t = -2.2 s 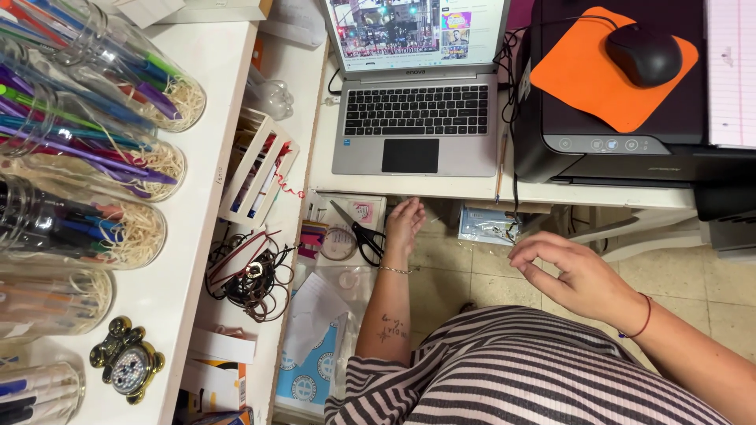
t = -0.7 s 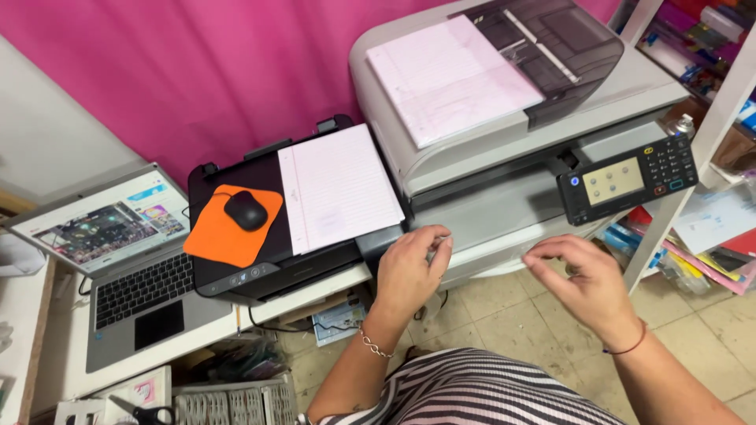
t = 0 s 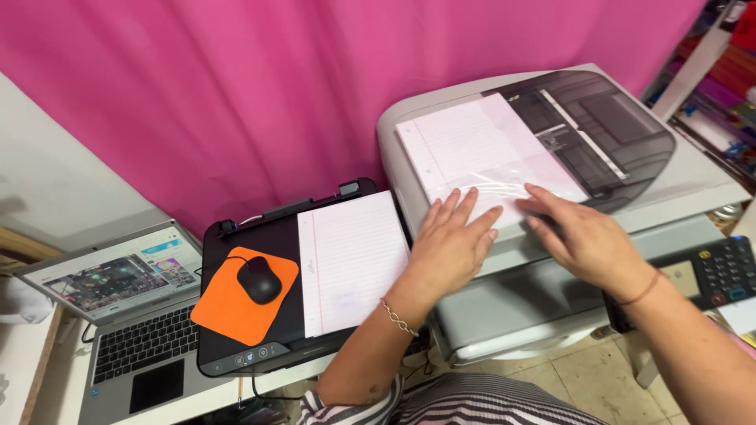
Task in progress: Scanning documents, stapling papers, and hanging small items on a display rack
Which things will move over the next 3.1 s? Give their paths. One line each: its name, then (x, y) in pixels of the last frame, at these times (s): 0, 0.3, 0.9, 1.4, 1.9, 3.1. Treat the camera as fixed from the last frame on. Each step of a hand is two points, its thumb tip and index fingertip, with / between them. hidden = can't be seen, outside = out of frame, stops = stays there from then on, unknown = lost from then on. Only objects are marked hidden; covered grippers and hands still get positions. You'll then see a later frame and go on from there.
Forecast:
plastic-wrapped lined paper pack: (487, 159) (487, 159) (487, 159) (487, 159) (487, 159) (487, 187)
left hand: (495, 235)/(500, 210) (499, 228)/(499, 201) (504, 229)/(493, 195) (504, 230)/(492, 194) (506, 229)/(494, 195) (439, 236)/(432, 209)
right hand: (531, 224)/(525, 185) (483, 158)/(484, 154) (471, 170)/(475, 174) (469, 170)/(469, 175) (468, 175)/(472, 176) (553, 259)/(552, 218)

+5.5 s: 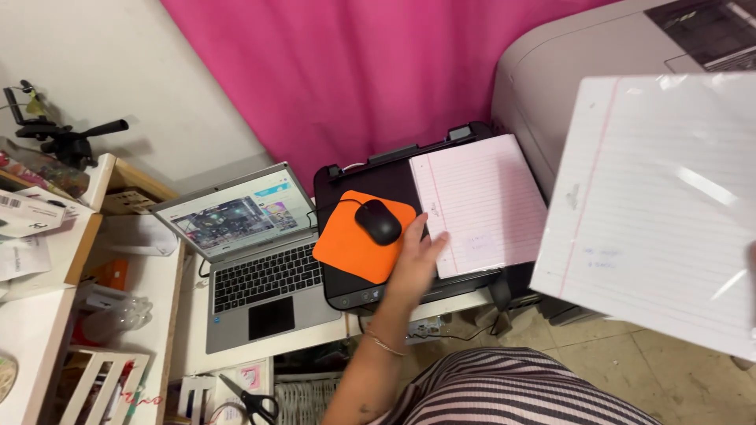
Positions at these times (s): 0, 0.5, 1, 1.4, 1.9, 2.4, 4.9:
plastic-wrapped lined paper pack: (667, 207) (611, 219) (622, 228) (690, 178) (614, 327) outside hidden
lined paper pack with label: (482, 204) (474, 207) (478, 196) (492, 205) (617, 339) outside hidden
left hand: (447, 236)/(423, 218) (435, 209)/(420, 209) (453, 222)/(438, 192) (430, 258)/(405, 221) (524, 317)/(513, 269) outside unknown
right hand: (720, 273)/(722, 255) (666, 242)/(673, 198) (689, 244)/(696, 199) outside/(750, 214) outside/(722, 345) outside unknown

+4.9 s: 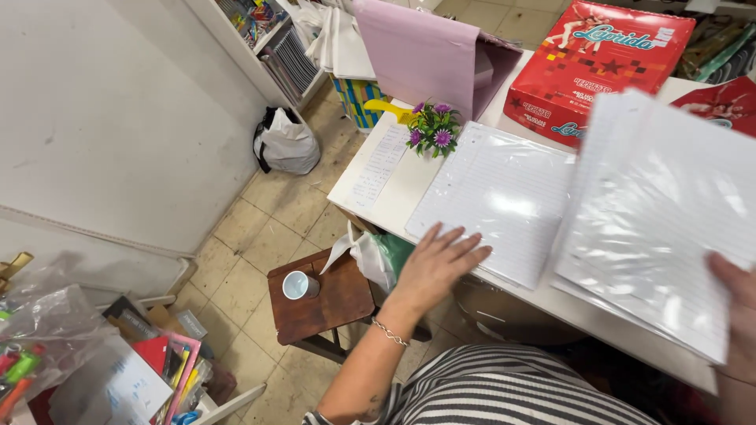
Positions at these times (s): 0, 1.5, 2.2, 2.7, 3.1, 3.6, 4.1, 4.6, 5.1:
red and white cardboard scrap: (721, 104) (540, 248) (552, 350) outside outside outside (116, 413) (155, 285) (267, 218)
left hand: (472, 264)/(492, 252) (531, 311)/(524, 241) (509, 328)/(531, 304) outside/(391, 424) outside outside (127, 393)/(137, 389) (180, 267)/(217, 275) (253, 197)/(278, 216)

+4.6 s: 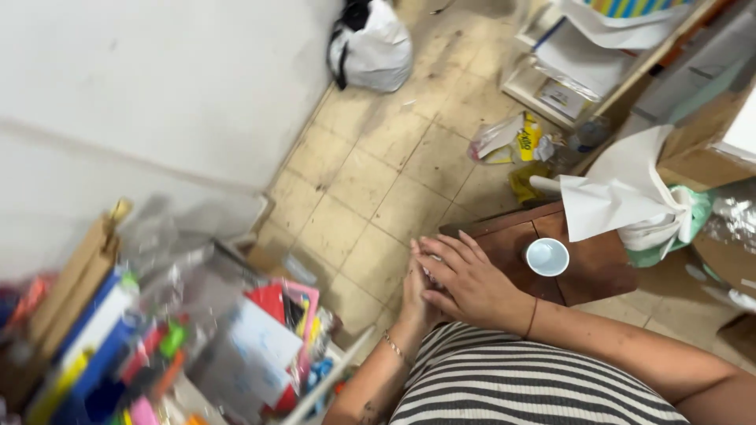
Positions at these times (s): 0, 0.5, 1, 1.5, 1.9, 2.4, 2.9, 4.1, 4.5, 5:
red and white cardboard scrap: (428, 274) (505, 165) hidden hidden hidden hidden hidden hidden hidden hidden
left hand: (422, 239)/(454, 245) (477, 132)/(502, 159) (536, 177)/(552, 190) outside outside outside outside outside outside outside
right hand: (423, 296)/(419, 258) (507, 231)/(522, 195) (540, 263)/(539, 244) outside outside outside outside outside outside outside

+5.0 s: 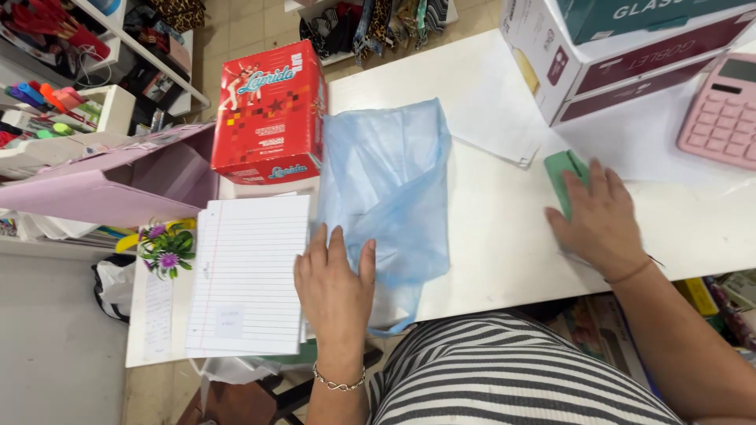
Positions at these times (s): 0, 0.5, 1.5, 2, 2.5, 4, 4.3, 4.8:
green plier stapler: (567, 179) (513, 203) (546, 198) (546, 198) (545, 200) (524, 260) hidden hidden
stack of glassware boxes: (620, 53) (620, 53) (547, 49) (453, 61) (469, 80) (469, 80) hidden hidden
pink glitter tube pack: hidden hidden hidden hidden hidden (529, 256) outside outside
left hand: (374, 244)/(341, 229) (529, 219)/(502, 187) (541, 99)/(496, 67) (461, 124)/(427, 102) (547, 203)/(512, 169) outside/(505, 380) outside outside
right hand: (541, 212)/(558, 168) (521, 214)/(519, 182) (642, 116)/(661, 64) (596, 145)/(588, 100) (624, 174)/(644, 127) (535, 351)/(530, 340) outside outside

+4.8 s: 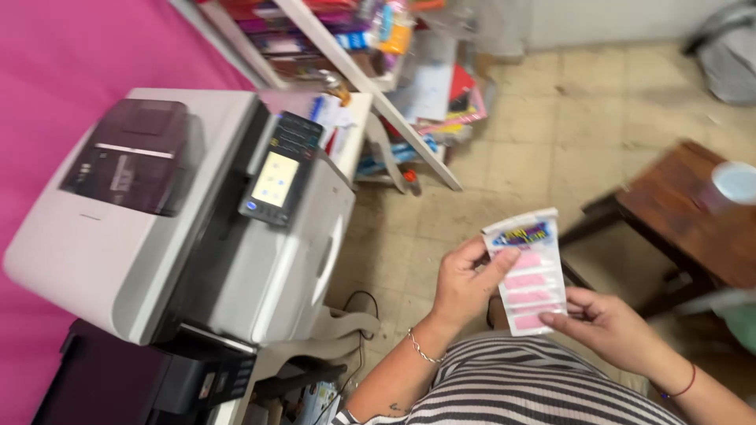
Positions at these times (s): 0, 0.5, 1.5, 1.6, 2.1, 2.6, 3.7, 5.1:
pink glitter tube pack: (528, 274) (482, 115) outside outside outside outside hidden hidden
left hand: (514, 251)/(515, 242) (460, 56)/(459, 58) outside outside outside outside unknown
right hand: (548, 317)/(538, 306) (481, 106)/(469, 107) outside outside outside outside unknown

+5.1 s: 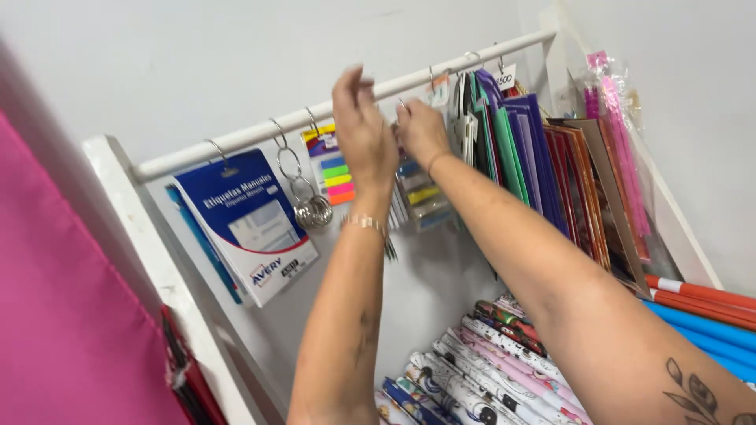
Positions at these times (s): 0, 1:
bunch of multicolored glitter tube packs: (425, 191) outside
left hand: (363, 92)/(364, 70) outside
right hand: (399, 106)/(402, 125) (684, 394)/(659, 389)

